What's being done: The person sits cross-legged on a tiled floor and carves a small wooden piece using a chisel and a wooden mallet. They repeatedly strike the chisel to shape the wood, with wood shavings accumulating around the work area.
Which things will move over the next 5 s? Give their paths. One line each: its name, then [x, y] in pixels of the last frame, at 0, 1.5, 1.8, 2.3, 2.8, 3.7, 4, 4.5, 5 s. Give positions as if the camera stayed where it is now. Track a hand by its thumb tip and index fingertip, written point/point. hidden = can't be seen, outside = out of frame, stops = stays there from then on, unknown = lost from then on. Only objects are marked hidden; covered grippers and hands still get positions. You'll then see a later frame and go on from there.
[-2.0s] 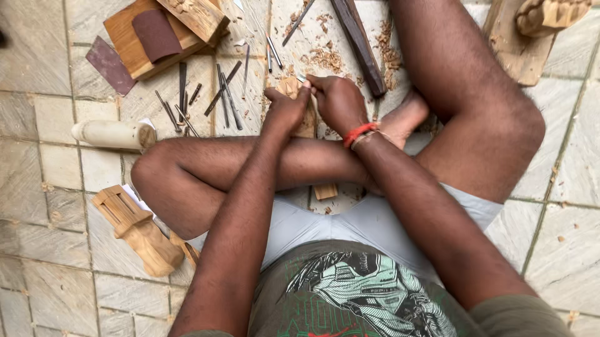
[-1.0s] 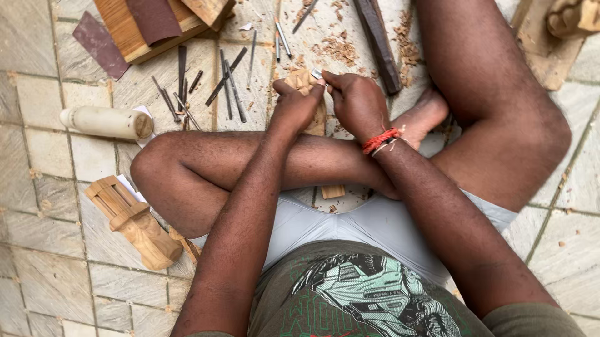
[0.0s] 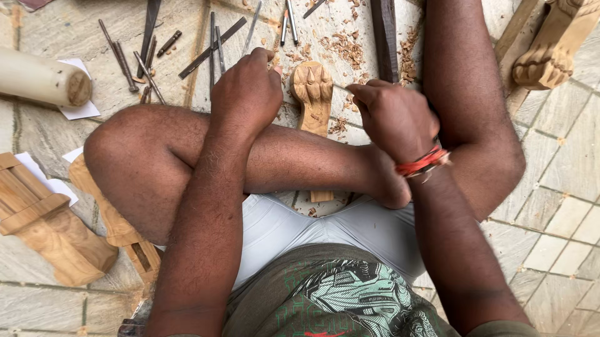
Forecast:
carved wooden paw-shaped leg: [315, 117] [315, 117] [315, 117] [322, 102] [308, 138] stops
dark wooden mallet: [384, 39] [384, 39] [384, 39] [384, 39] [384, 39] [437, 35] [446, 37] [402, 46] [403, 48]
wide flat steel chisel: [345, 89] [283, 87] [278, 69] [331, 55] [347, 16] outside outside outside outside
left hand: [274, 77]/[264, 60] [276, 76]/[268, 60] [280, 86]/[275, 94] [323, 112]/[308, 122] [346, 82]/[350, 77] [324, 52]/[321, 49] [322, 54]/[318, 52] stops
right hand: [352, 95]/[343, 87] [350, 88]/[332, 80] [349, 82]/[331, 61] [348, 74]/[338, 58] [403, 92]/[385, 75] [418, 38]/outside [427, 54]/[442, 9] [402, 77]/[412, 26] [403, 78]/[415, 27]

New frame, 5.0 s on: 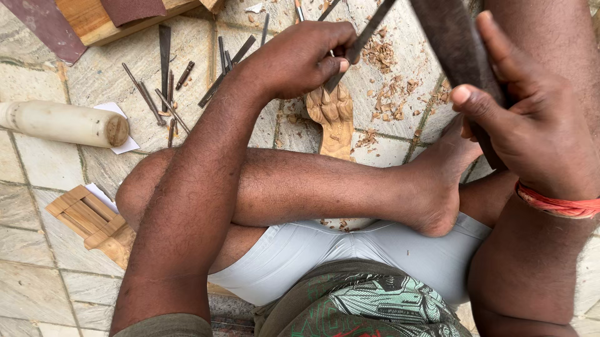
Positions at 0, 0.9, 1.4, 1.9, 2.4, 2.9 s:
dark wooden mallet: [459, 56] [475, 24] [481, 16] [481, 21] [469, 34] [469, 60]
wide flat steel chisel: [359, 46] [229, 256] stops
narrow steel gouge: [264, 30] [264, 30] [264, 30] [264, 30] [289, 43] [319, 59]
left hand: [348, 63]/[348, 58] [257, 94]/[244, 97] [280, 72]/[263, 72] [247, 58]/[232, 49] [280, 64]/[267, 65] [329, 109]/[330, 71]
right hand: [457, 99]/[482, 24] [443, 95]/[480, 85] [447, 80]/[487, 88] [447, 78]/[483, 87] [438, 78]/[481, 79] [418, 121]/[419, 102]

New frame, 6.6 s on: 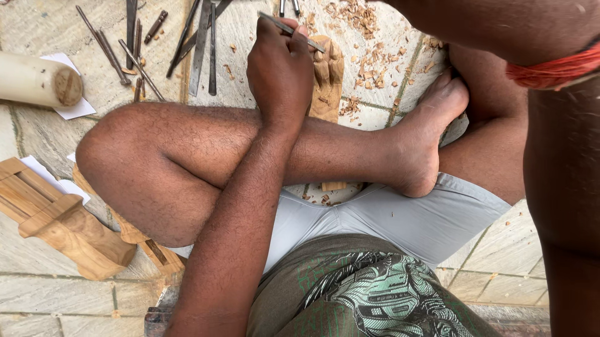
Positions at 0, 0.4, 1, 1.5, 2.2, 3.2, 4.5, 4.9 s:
carved wooden paw-shaped leg: [324, 103] [324, 103] [377, 94] [335, 98] [452, 48] [433, 232] stops
dark wooden mallet: hidden hidden outside outside outside outside [526, 141] [468, 85]
narrow steel gouge: [291, 32] [274, 27] [343, 54] [398, 75] hidden [301, 66] [336, 41] [358, 52]
left hand: [301, 33]/[292, 34] [293, 35]/[292, 31] [396, 116]/[362, 71] [380, 102]/[405, 52] [388, 94]/[402, 87] [310, 62]/[309, 48] [346, 60]/[351, 47] [354, 67]/[361, 57]

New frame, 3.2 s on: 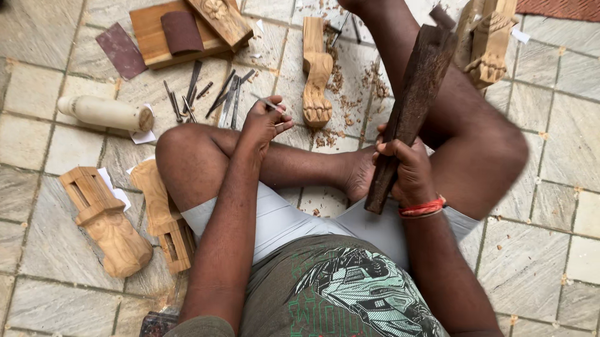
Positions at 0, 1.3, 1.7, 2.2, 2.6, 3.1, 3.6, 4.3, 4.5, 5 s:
dark wooden mallet: [410, 114] [359, 99] [339, 90] [357, 85] [349, 89] [351, 86] [346, 90] [355, 87] [345, 89] [343, 92]
narrow steel gouge: [276, 108] [291, 93] [302, 97] [302, 102] [304, 100] stops
left hand: [280, 105]/[280, 100] [297, 101]/[298, 95] [302, 104]/[304, 99] [305, 104]/[305, 97] stops
right hand: [384, 145]/[382, 127] [343, 111]/[355, 70] [347, 102]/[348, 84] [346, 100]/[349, 90] [346, 104]/[351, 89] [346, 105]/[349, 84] [345, 111]/[348, 79] [348, 105]/[354, 84] [345, 109]/[348, 82] [348, 115]/[348, 81]

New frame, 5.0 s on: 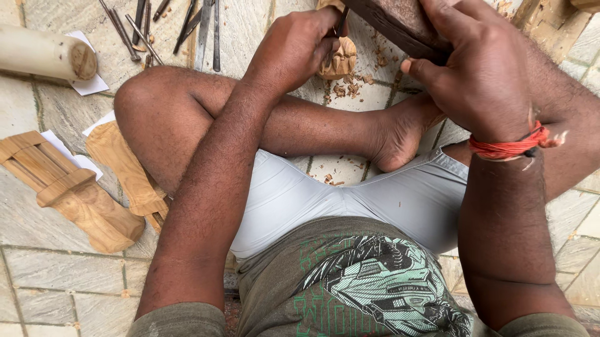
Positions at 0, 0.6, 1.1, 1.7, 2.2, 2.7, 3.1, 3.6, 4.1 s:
dark wooden mallet: [411, 28] [424, 27] [425, 20] [421, 15] [393, 11] [409, 4] [397, 2] outside outside
narrow steel gouge: [341, 22] [337, 19] [333, 21] [331, 19] [332, 17] [328, 11] [328, 13] [326, 7] [331, 12]
left hand: [337, 38]/[335, 27] [333, 40]/[331, 34] [336, 31]/[332, 20] [335, 35]/[329, 19] [335, 37]/[329, 24] [333, 33]/[328, 20] [330, 30]/[325, 19] [327, 27]/[324, 16] [331, 36]/[327, 21]
right hand: [409, 68]/[427, 8] [412, 71]/[434, 3] [406, 48]/[427, 12] [404, 45]/[419, 16] [400, 45]/[411, 3] [402, 47]/outside [401, 49]/outside [391, 37]/outside [392, 39]/outside

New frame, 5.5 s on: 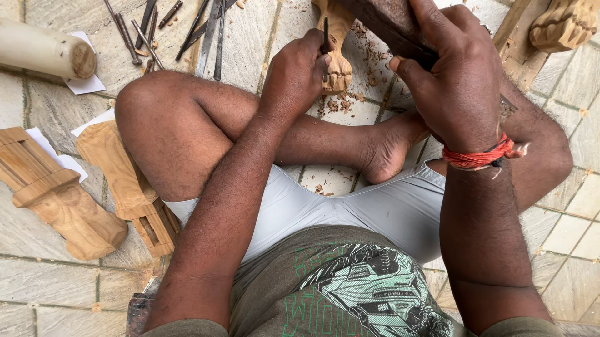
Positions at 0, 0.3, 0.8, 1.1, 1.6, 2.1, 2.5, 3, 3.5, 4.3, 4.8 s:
dark wooden mallet: [401, 33] [396, 34] [390, 38] [392, 38] [399, 36] [401, 35] [404, 36] [397, 39] [387, 42] [455, 61] [459, 69]
narrow steel gouge: [326, 37] [331, 39] [329, 44] [329, 43] [326, 43] [329, 43] [332, 45] [330, 47] [332, 52] [277, 13] [288, 40]
left hand: [330, 57]/[323, 48] [329, 61]/[325, 49] [327, 63]/[322, 51] [327, 65]/[321, 54] [334, 58]/[325, 52] [333, 62]/[326, 52] [329, 66]/[326, 52] [332, 64]/[327, 52] [324, 68]/[327, 54] [290, 40]/[286, 31] [203, 46]/[192, 47]
right hand: [395, 71]/[409, 2] [391, 72]/[404, 20] [396, 78]/[402, 15] [395, 81]/[402, 11] [397, 78]/[416, 9] [397, 70]/[414, 4] [397, 71]/[413, 11] [394, 76]/[412, 13] [390, 82]/[406, 17] [446, 91]/[457, 43] [455, 92]/[461, 49]

